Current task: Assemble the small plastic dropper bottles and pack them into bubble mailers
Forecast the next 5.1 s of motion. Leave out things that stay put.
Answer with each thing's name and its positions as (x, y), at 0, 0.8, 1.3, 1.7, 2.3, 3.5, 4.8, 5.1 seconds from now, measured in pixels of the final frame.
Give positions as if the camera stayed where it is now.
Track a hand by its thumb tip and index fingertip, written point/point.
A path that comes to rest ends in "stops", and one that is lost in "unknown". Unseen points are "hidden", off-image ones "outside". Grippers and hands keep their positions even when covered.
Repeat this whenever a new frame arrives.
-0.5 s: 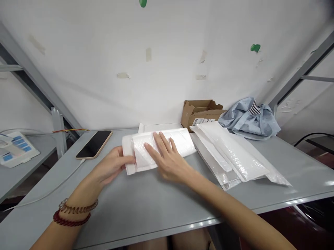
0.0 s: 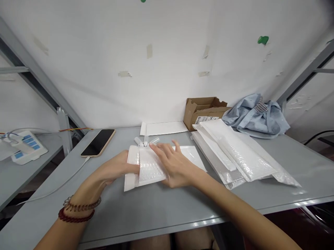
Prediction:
white bubble mailer: (164, 165) (170, 179) (172, 177) (173, 176) (169, 180) (173, 175) (175, 173) (176, 170)
small plastic dropper bottle: hidden (141, 153) (131, 155) (141, 178) hidden hidden hidden hidden
small plastic dropper bottle: (147, 152) (147, 152) (147, 152) (147, 152) (147, 154) (134, 172) hidden hidden
small plastic dropper bottle: (153, 150) (153, 150) (153, 150) (153, 150) (153, 150) (153, 150) (134, 153) (146, 163)
left hand: (143, 173)/(150, 164) (141, 150)/(138, 147) (131, 157)/(130, 155) (142, 179)/(144, 180) (151, 157)/(148, 153) (128, 171)/(130, 173) (136, 153)/(137, 147) (146, 166)/(149, 165)
right hand: (162, 177)/(149, 147) (159, 195)/(148, 172) (160, 194)/(150, 166) (160, 192)/(152, 164) (155, 196)/(149, 167) (158, 191)/(152, 165) (162, 185)/(154, 157) (162, 180)/(157, 154)

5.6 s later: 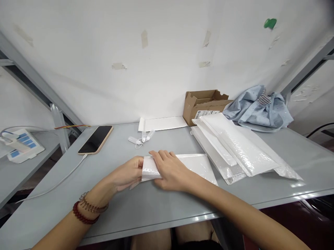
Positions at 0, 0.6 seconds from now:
left hand: (156, 174)/(155, 176) (143, 165)/(135, 172)
right hand: (157, 178)/(150, 155) (147, 192)/(149, 165)

